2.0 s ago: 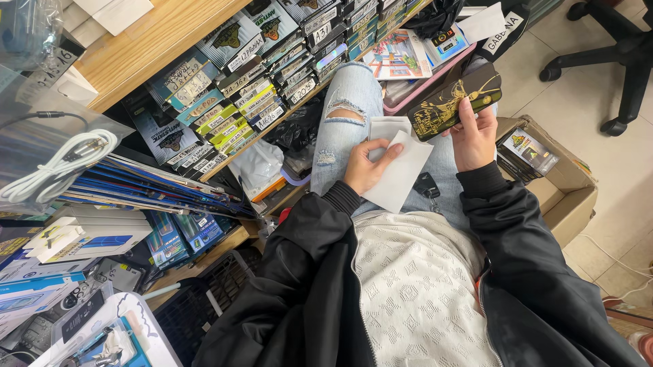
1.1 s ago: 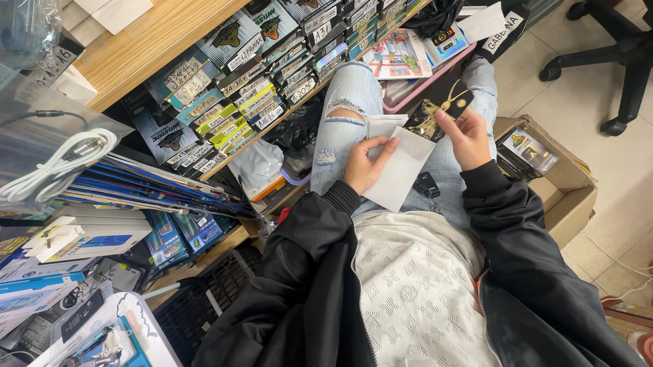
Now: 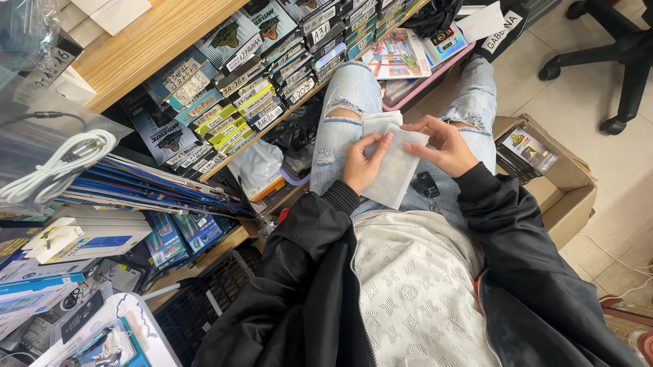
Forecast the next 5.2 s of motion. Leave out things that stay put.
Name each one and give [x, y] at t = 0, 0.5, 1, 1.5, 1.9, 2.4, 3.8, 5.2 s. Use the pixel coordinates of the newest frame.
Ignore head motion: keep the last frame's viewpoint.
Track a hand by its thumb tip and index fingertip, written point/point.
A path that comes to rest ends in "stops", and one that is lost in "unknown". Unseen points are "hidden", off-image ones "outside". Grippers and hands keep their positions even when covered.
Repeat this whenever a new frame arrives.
white paper sleeve: [395, 167] [399, 164] [411, 138] [571, 107] [546, 214] [510, 203] hidden hidden
stack of white paper sleeves: [377, 125] [379, 126] [382, 153] [387, 152] [387, 155] [388, 155] [379, 126] [378, 130]
left hand: [392, 136]/[393, 145] [399, 143]/[395, 145] [402, 145]/[396, 141] [396, 141]/[397, 143] [397, 143]/[397, 145] [387, 142]/[396, 135] [401, 147]/[391, 127] [406, 153]/[396, 141]
right hand: [404, 147]/[405, 129] [406, 138]/[406, 123] [413, 132]/[418, 121] [574, 119]/[576, 114] [553, 217]/[549, 219] [548, 184]/[538, 181] [410, 132]/[416, 130] [424, 122]/[424, 125]

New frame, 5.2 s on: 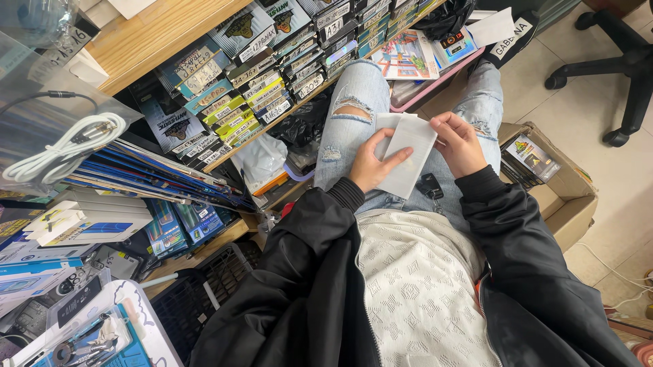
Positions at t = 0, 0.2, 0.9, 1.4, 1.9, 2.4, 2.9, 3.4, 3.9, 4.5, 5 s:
stack of white paper sleeves: [386, 127] [385, 128] [392, 126] [393, 130] [393, 130] [394, 132] [389, 147] [392, 151] stops
white paper sleeve: [406, 156] [408, 157] [408, 163] [418, 151] [419, 145] [425, 147] [414, 137] [410, 150] [409, 154] [398, 149] [403, 151]
black screen protector with gold gorilla logo: hidden hidden hidden [434, 113] [445, 106] [470, 107] [494, 108] [439, 120] [437, 123] [421, 112] [428, 118]
left hand: [412, 152]/[403, 139] [413, 155]/[403, 141] [416, 157]/[406, 143] [417, 155]/[405, 151] [416, 150]/[406, 151] [411, 150]/[399, 155] [397, 136]/[391, 148] [412, 142]/[404, 148] [415, 143]/[406, 154] [401, 134]/[401, 140] [407, 138]/[404, 147]
right hand: [432, 122]/[431, 125] [436, 118]/[432, 124] [428, 129]/[425, 130] [446, 113]/[444, 116] [451, 109]/[445, 113] [490, 95]/[485, 94] [526, 99]/[519, 95] [467, 102]/[460, 111] [461, 102]/[455, 107] [426, 126]/[418, 100] [453, 111]/[447, 81]

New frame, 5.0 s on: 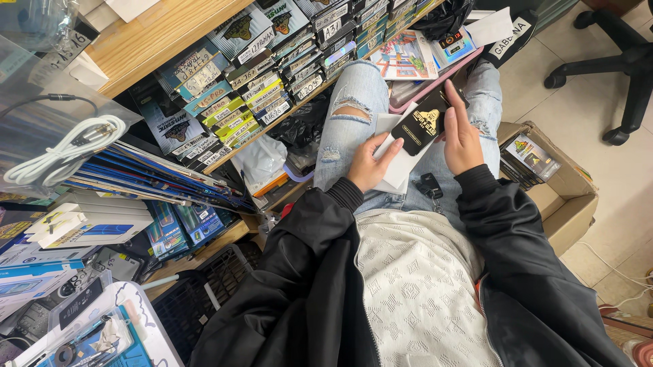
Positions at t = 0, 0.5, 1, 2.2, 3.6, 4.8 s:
right hand: [452, 111]/[446, 81] [428, 125]/[409, 104] [429, 126]/[411, 106] [444, 118]/[429, 94] [453, 112]/[449, 84] [432, 124]/[413, 108]

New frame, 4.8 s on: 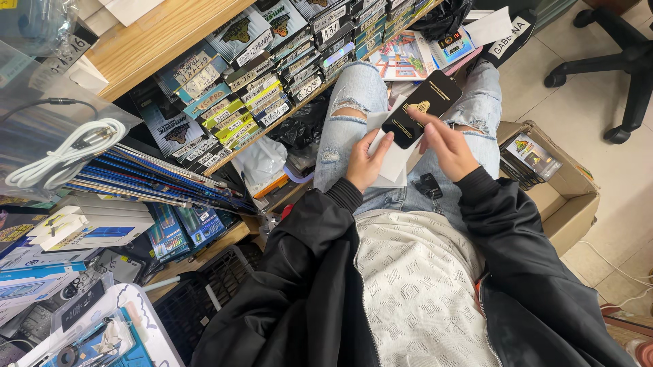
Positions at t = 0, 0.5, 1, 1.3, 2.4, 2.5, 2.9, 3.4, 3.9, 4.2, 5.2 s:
stack of white paper sleeves: [386, 152] [385, 152] [386, 152] [385, 152] [385, 153] [385, 152] [386, 151] [383, 132] stops
white paper sleeve: [396, 146] [398, 146] [397, 146] [397, 146] [394, 146] [395, 147] [405, 157] [403, 168] stops
black screen protector with gold gorilla logo: [421, 109] [423, 108] [420, 108] [420, 108] [418, 107] [421, 109] [429, 117] [420, 126] [458, 95] [448, 97] [445, 95]
left hand: [394, 135]/[395, 142] [395, 136]/[397, 140] [395, 135]/[397, 140] [395, 134]/[397, 141] [394, 133]/[396, 140] [395, 135]/[397, 141] [406, 140]/[408, 143] [398, 135]/[401, 142] [404, 141]/[400, 149] [408, 147]/[400, 152] [409, 146]/[400, 150]
right hand: [430, 124]/[411, 109] [459, 110]/[442, 90] [457, 110]/[453, 81] [458, 109]/[455, 80] [438, 116]/[434, 115] [432, 120]/[427, 120] [436, 117]/[432, 119] [440, 119]/[436, 124] [481, 101]/[475, 104] [472, 102]/[467, 105] [467, 103]/[462, 104]

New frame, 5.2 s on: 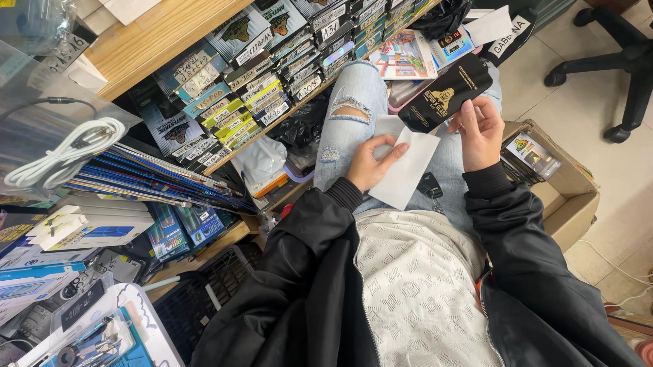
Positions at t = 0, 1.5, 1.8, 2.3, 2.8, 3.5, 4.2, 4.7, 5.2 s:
stack of white paper sleeves: [386, 129] [386, 129] [385, 127] [386, 126] [383, 150] [389, 153] [390, 152] [392, 154] [384, 126]
white paper sleeve: [404, 168] [401, 167] [400, 167] [398, 168] [415, 152] [550, 191] [508, 210] hidden hidden
black screen protector with gold gorilla logo: [445, 95] [422, 122] [417, 129] hidden hidden hidden hidden hidden hidden
left hand: [409, 146]/[400, 150] [402, 142]/[399, 148] [400, 141]/[398, 148] [401, 141]/[397, 147] [402, 141]/[398, 141] [397, 141]/[397, 146] [397, 141]/[398, 146] [395, 143]/[400, 131] [407, 152]/[396, 127]
right hand: [468, 103]/[462, 104] [438, 119]/[438, 112] [430, 127]/[428, 125] [415, 142]/[416, 137] [417, 140]/[419, 131] [555, 191]/[555, 192] [539, 191]/[540, 195] [454, 104]/[449, 98] [415, 126]/[415, 121]

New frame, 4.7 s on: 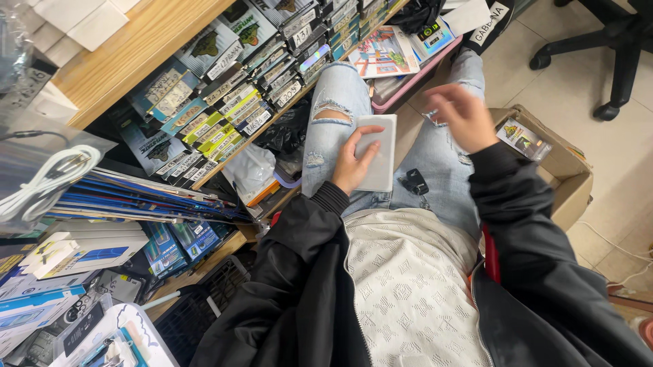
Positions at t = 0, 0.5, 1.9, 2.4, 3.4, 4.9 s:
stack of white paper sleeves: [375, 153] [365, 126] [365, 128] [370, 126] [374, 129] [370, 154]
white paper sleeve: hidden [382, 158] [386, 153] [391, 159] [393, 159] [392, 148]
black screen protector with gold gorilla logo: hidden hidden hidden hidden [416, 117] [461, 96]
left hand: [377, 142]/[381, 129] [390, 150]/[377, 125] [391, 146]/[378, 128] [396, 156]/[385, 139] [397, 156]/[388, 144] [387, 137]/[387, 149]
right hand: [433, 98]/[428, 92] [396, 123]/[396, 118] [406, 117]/[407, 119] [409, 116]/[410, 126] [429, 98]/[427, 106] [483, 76]/[468, 81]

